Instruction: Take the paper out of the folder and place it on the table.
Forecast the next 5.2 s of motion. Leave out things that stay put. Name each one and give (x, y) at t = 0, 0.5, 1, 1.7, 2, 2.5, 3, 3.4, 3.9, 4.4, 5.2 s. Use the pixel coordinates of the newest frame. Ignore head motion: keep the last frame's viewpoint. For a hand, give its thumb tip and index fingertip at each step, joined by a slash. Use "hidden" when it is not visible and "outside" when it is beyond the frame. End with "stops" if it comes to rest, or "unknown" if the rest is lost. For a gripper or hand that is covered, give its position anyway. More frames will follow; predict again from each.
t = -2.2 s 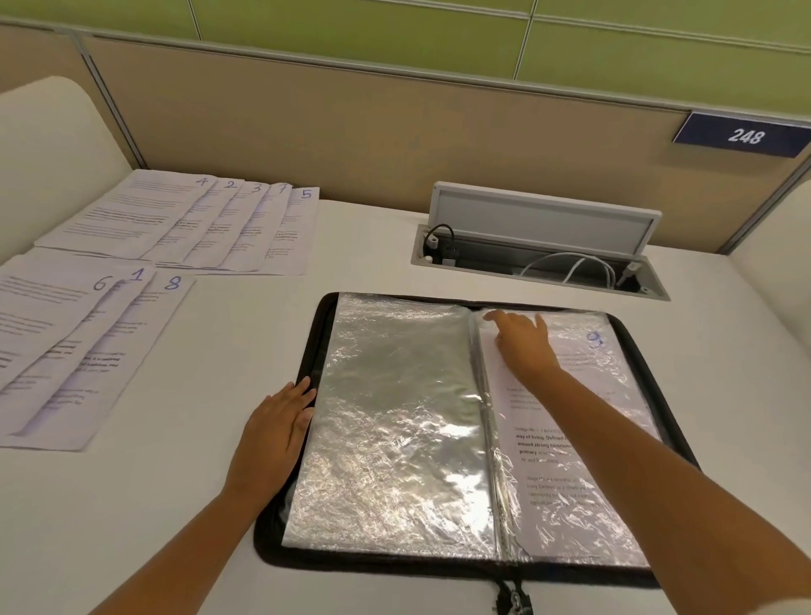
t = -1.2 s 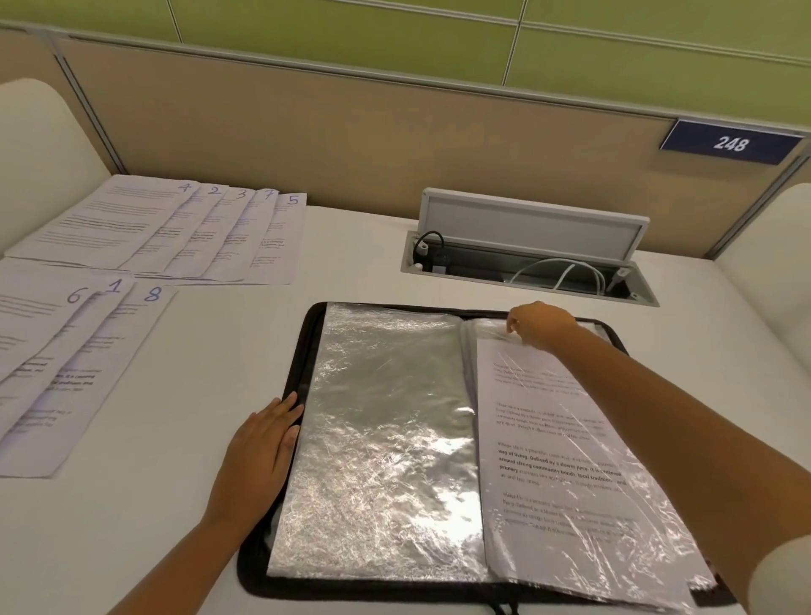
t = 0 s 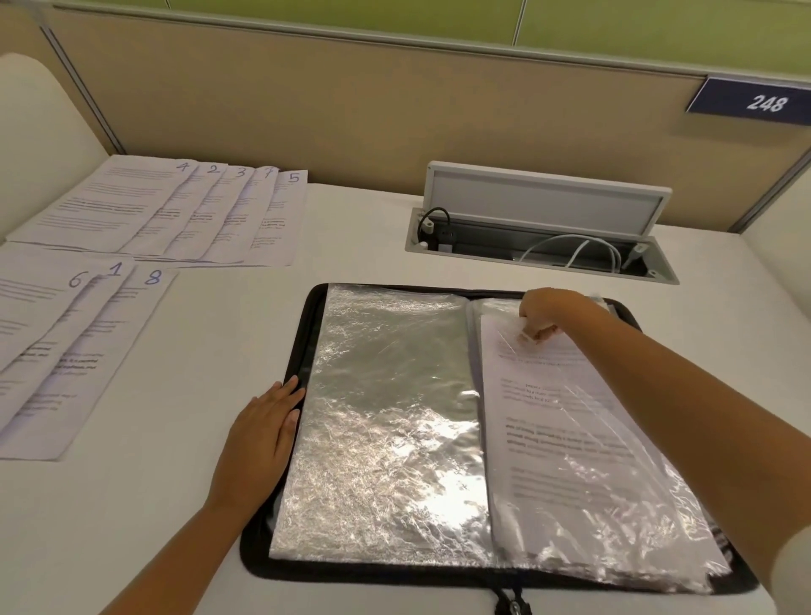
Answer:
printed sheet numbered 9: (577, 437) (533, 295) (489, 166) (231, 263) (213, 307) (227, 353) (220, 351) (192, 361) (168, 368) (141, 362) (130, 360)
printed sheet numbered 8: (89, 361) (89, 361) (89, 361) (89, 361) (89, 361) (89, 361) (89, 361) (89, 354) (88, 355) (61, 355) (79, 362)
left hand: (294, 410)/(302, 383) (296, 408)/(305, 385) (311, 414)/(307, 384) (212, 393)/(118, 341) (162, 392)/(162, 379) (126, 413)/(102, 392) (81, 431)/(84, 409) (65, 430)/(81, 414) (55, 446)/(50, 427) outside/(33, 414) (32, 419)/(49, 427)
right hand: (532, 332)/(538, 333) (519, 197)/(524, 204) (496, 99)/(497, 107) (254, 127)/(266, 126) (231, 184)/(252, 73) (211, 473)/(249, 431) (203, 464)/(228, 459) (175, 473)/(194, 456) (124, 500)/(140, 478) (110, 481)/(129, 463) (84, 448)/(117, 431)

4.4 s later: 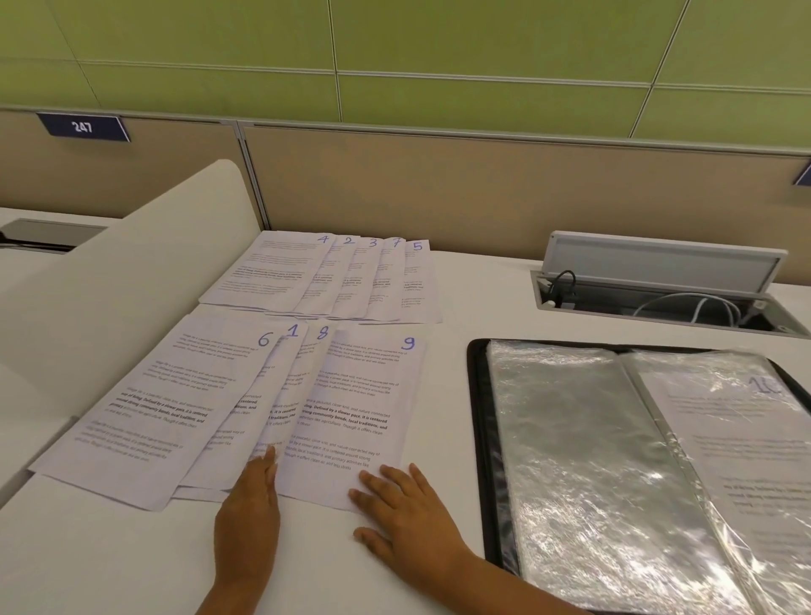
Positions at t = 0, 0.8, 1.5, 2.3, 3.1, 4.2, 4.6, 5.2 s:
printed sheet numbered 9: (345, 408) (327, 407) (324, 405) (340, 394) stops
printed sheet numbered 8: (285, 401) (289, 408) (285, 407) (315, 401) stops
left hand: (273, 455)/(273, 454) (289, 457)/(276, 467) (289, 458)/(273, 464) (363, 468)/(354, 477) (645, 485)/(629, 445) (607, 436)/(564, 402) (616, 432)/(561, 389) (521, 381)/(496, 369)
right hand: (360, 518)/(350, 504) (326, 486)/(334, 473) (328, 483)/(327, 478) (376, 469)/(369, 472) (651, 498)/(651, 474) outside (749, 474)/(731, 436) (759, 420)/(707, 406)

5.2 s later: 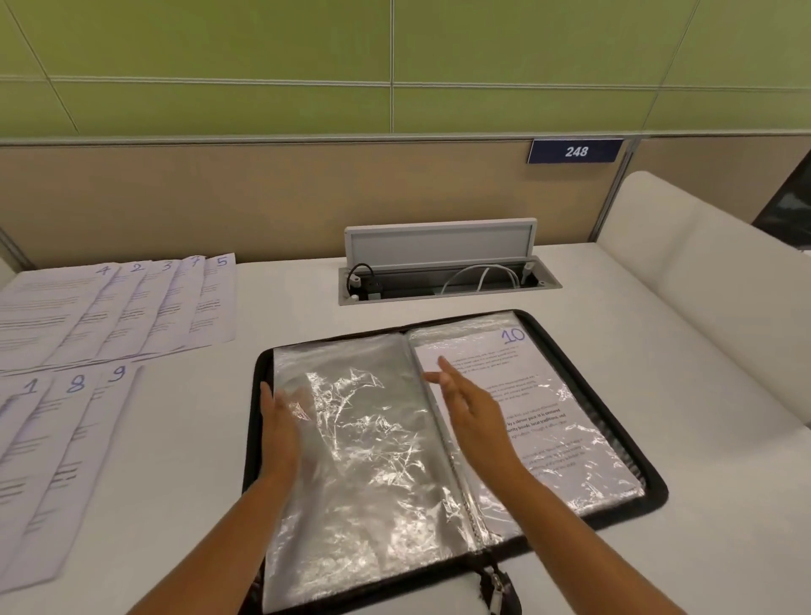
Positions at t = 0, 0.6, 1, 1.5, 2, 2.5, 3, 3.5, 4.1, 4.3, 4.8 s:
printed sheet numbered 10: (522, 418) (522, 418) (522, 418) (522, 418) (522, 418) (522, 418) (521, 429) (522, 432) (496, 385) (491, 357) (456, 286)
left hand: (280, 388)/(267, 379) (368, 383)/(366, 351) (409, 403)/(399, 377) (365, 418)/(351, 385) (357, 421)/(344, 395) (355, 419)/(342, 395) (355, 422)/(343, 399) (356, 415)/(343, 397) (354, 415)/(343, 398) (354, 421)/(343, 397) (354, 423)/(343, 399)
right hand: (437, 377)/(413, 373) (343, 524)/(337, 476) (410, 456)/(403, 428) (516, 390)/(526, 367) (444, 351)/(447, 318) (450, 349)/(442, 325) (440, 318)/(438, 314) (460, 343)/(459, 340) (461, 310)/(462, 304) (474, 279)/(468, 282) (470, 210)/(464, 214)

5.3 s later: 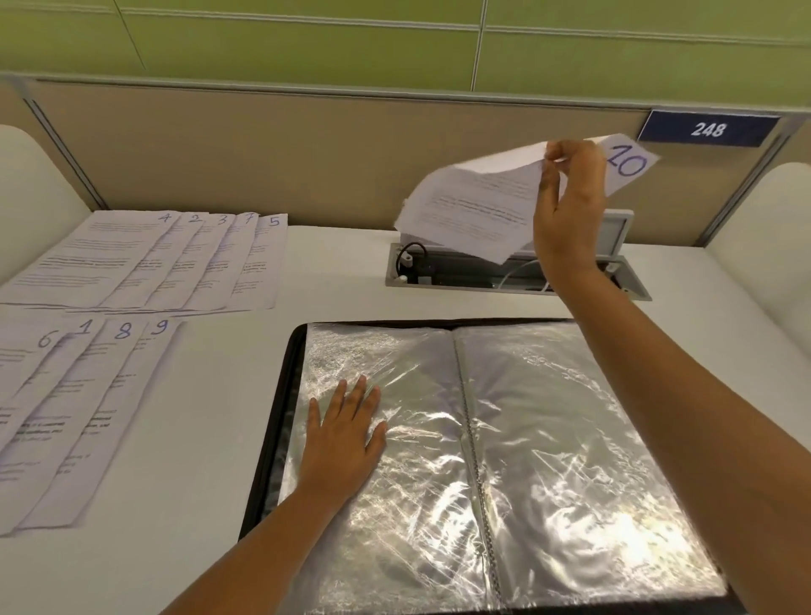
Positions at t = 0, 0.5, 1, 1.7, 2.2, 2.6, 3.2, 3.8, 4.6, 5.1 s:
printed sheet numbered 9: (109, 418) (109, 418) (109, 418) (109, 418) (109, 418) (109, 418) (107, 401) (103, 408) (110, 415) (90, 419)
printed sheet numbered 10: (507, 200) (476, 240) (404, 306) (250, 414) (227, 426) (213, 420) (207, 415) (197, 418) (183, 419) (149, 423)
left hand: (380, 422)/(374, 399) (395, 394)/(351, 340) (327, 403)/(325, 397) (165, 476)/(166, 470) (90, 513)/(97, 481) (94, 479)/(96, 464) (85, 497)/(84, 480) (74, 484)/(85, 478) (81, 496)/(70, 490) (49, 487)/(72, 479)
right hand: (548, 163)/(552, 160) (543, 128)/(543, 126) (435, 145)/(441, 147) (248, 514)/(269, 496) (222, 516)/(250, 504) (208, 511)/(223, 489) (219, 495)/(226, 488) (203, 495)/(220, 489) (194, 504)/(203, 499) (116, 520)/(142, 517)

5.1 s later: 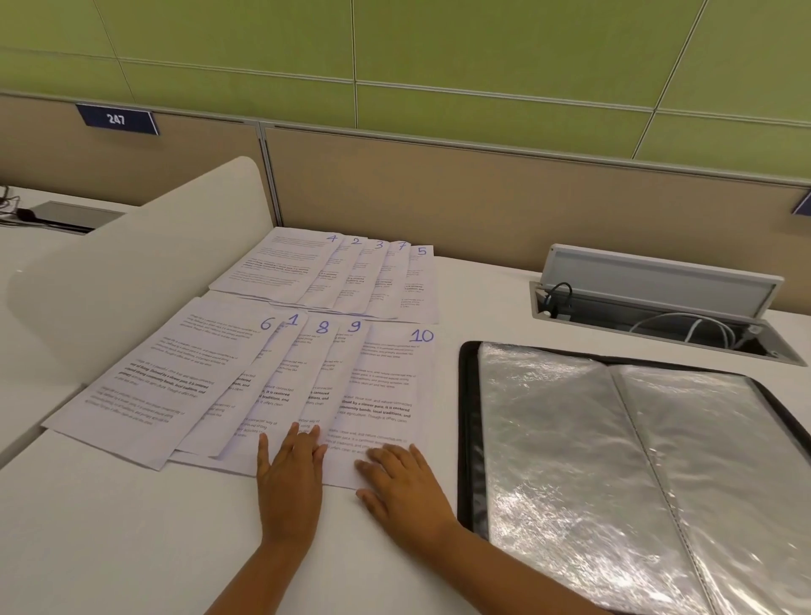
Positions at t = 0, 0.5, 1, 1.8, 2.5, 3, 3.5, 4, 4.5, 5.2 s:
clear plastic sleeves: (577, 473) (577, 473) (577, 473) (577, 473) (568, 469) (571, 443) (721, 449) (763, 495) stops
black zip folder: (659, 482) (659, 482) (659, 482) (659, 482) (659, 482) (659, 482) (659, 482) (659, 482) (643, 480) (627, 473)
left hand: (319, 436)/(308, 438) (325, 437)/(317, 443) (346, 443)/(338, 434) (475, 473)/(467, 461) (471, 485)/(466, 462) (473, 483)/(467, 461) (473, 482)/(466, 463) (473, 482)/(465, 461) (471, 483)/(461, 459) (501, 504)/(477, 456)
right hand: (363, 476)/(357, 482) (343, 479)/(342, 470) (391, 506)/(384, 481) (489, 578)/(518, 524) (512, 589)/(520, 522) (602, 503)/(587, 476) outside outside (660, 485)/(661, 446) (673, 485)/(671, 452)

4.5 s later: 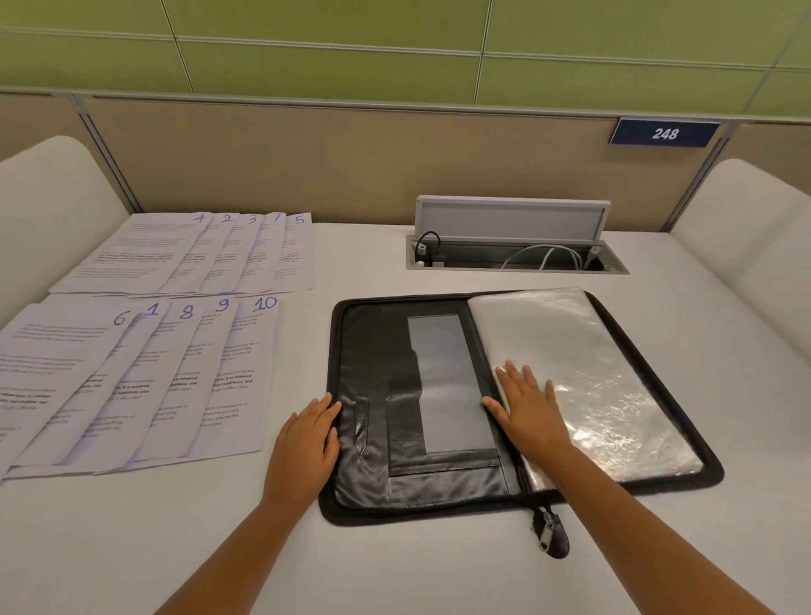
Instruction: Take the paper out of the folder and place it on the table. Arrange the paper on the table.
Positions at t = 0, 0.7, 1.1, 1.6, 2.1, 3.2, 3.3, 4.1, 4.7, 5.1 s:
printed sheet numbered 9: (190, 375) (190, 375) (190, 375) (190, 375) (190, 375) (184, 386) (182, 385) (157, 392) stops
printed sheet numbered 10: (238, 373) (238, 373) (238, 373) (238, 373) (238, 373) (274, 387) (276, 386) (296, 379) stops
printed sheet numbered 6: (46, 378) (46, 378) (46, 378) (46, 378) (46, 378) (17, 404) (16, 403) (7, 404) (5, 415) (2, 417)
black zip folder: (499, 393) (497, 391) (502, 394) (517, 396) stops
left hand: (335, 428)/(334, 410) (360, 439)/(346, 404) (352, 427)/(338, 399) (333, 429)/(333, 406) (70, 391)/(93, 380) (70, 406)/(88, 413) (69, 404)/(87, 412) (83, 412)/(78, 408) (33, 380)/(52, 380) (36, 380)/(53, 375)
right hand: (489, 392)/(502, 361) (511, 391)/(513, 364) (513, 389)/(515, 362) (459, 391)/(475, 359) (179, 371)/(233, 347) (180, 396)/(250, 362) (181, 396)/(249, 363) (203, 393)/(250, 367) (158, 295)/(169, 293) (140, 273)/(158, 266)

